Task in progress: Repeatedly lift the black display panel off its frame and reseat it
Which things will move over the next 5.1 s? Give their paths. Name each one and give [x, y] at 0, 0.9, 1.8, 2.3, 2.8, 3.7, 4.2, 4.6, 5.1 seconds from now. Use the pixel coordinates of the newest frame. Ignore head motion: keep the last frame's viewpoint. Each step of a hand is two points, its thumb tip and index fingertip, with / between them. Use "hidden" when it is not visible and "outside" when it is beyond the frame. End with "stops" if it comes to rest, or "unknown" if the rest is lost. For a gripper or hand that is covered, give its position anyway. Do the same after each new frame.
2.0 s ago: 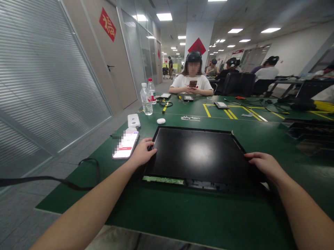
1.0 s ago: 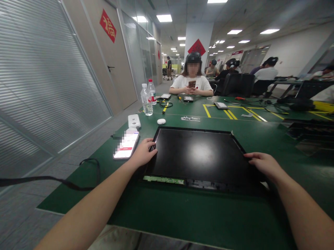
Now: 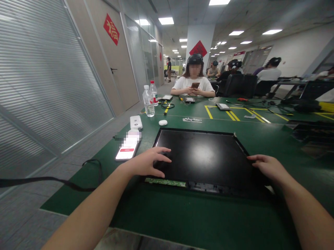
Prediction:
left hand: [163, 176]/[172, 163] [158, 177]/[165, 173] [158, 176]/[161, 175] [154, 152]/[152, 149] [155, 148]/[159, 148] [158, 141]/[158, 137] [159, 142]/[159, 137] [161, 145]/[157, 136] [162, 145]/[163, 139]

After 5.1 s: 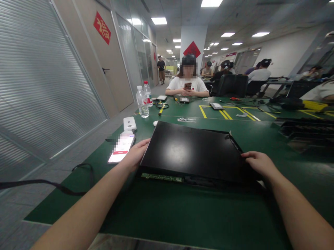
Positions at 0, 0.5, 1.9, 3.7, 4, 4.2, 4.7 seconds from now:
black display panel: [194, 149] [193, 148] [194, 144] hidden [277, 139] [275, 139] [269, 141]
left hand: [156, 146]/[157, 140] [154, 147]/[157, 139] [154, 143]/[156, 131] [159, 157]/[162, 147] [159, 156]/[162, 149] stops
right hand: [246, 162]/[240, 158] [245, 162]/[239, 158] [241, 153]/[242, 150] unknown

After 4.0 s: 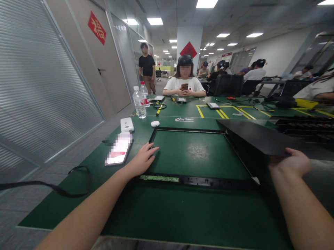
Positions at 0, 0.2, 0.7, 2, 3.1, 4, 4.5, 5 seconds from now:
black display panel: [271, 136] [270, 136] [264, 138] [265, 135] [214, 144] [186, 143] [187, 144] [190, 146]
left hand: [157, 157]/[160, 149] [157, 157]/[159, 150] [157, 158]/[159, 151] [155, 157]/[159, 150] [146, 141]/[153, 139] [141, 138]/[145, 128] [146, 141]/[149, 132] [147, 143]/[150, 134]
right hand: [281, 148]/[289, 149] [277, 150]/[286, 151] [272, 154]/[281, 154] [273, 149]/[281, 146] [261, 146]/[266, 143] [239, 148]/[234, 144] [238, 146]/[237, 145] [241, 145]/[239, 148]

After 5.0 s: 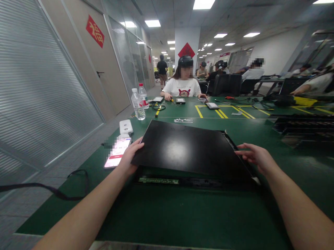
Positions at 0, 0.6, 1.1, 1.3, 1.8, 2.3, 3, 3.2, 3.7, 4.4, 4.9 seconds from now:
left hand: [146, 145]/[149, 135] [148, 145]/[150, 136] [149, 145]/[152, 138] [149, 146]/[153, 138] [151, 147]/[153, 138] [151, 147]/[153, 140] [153, 148]/[155, 140] stops
right hand: [240, 145]/[238, 147] [243, 143]/[241, 148] [243, 142]/[242, 148] [243, 143]/[242, 148] [242, 142]/[242, 148] [239, 145]/[239, 151] [236, 147]/[238, 152] [236, 148]/[238, 153] [236, 150]/[239, 154] stops

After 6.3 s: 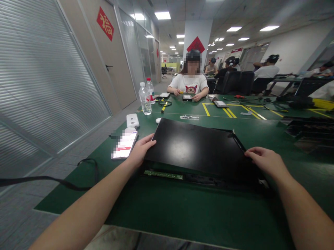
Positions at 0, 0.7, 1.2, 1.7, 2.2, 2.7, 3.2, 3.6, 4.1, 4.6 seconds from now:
left hand: [158, 142]/[160, 135] [158, 149]/[156, 143] [158, 150]/[157, 146] [159, 151]/[157, 146] [159, 151]/[157, 145] [159, 151]/[157, 145] [160, 156]/[161, 146] [158, 169]/[165, 153] [159, 169]/[166, 163] [158, 169]/[166, 161]

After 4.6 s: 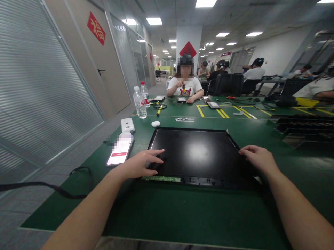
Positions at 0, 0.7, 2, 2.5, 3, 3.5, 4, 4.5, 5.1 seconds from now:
left hand: [155, 173]/[164, 164] [150, 151]/[151, 147] [148, 151]/[153, 149] [147, 151]/[149, 145] [147, 151]/[152, 148] [149, 147]/[150, 139] [150, 145]/[150, 139] [152, 150]/[147, 139] [156, 147]/[155, 142]

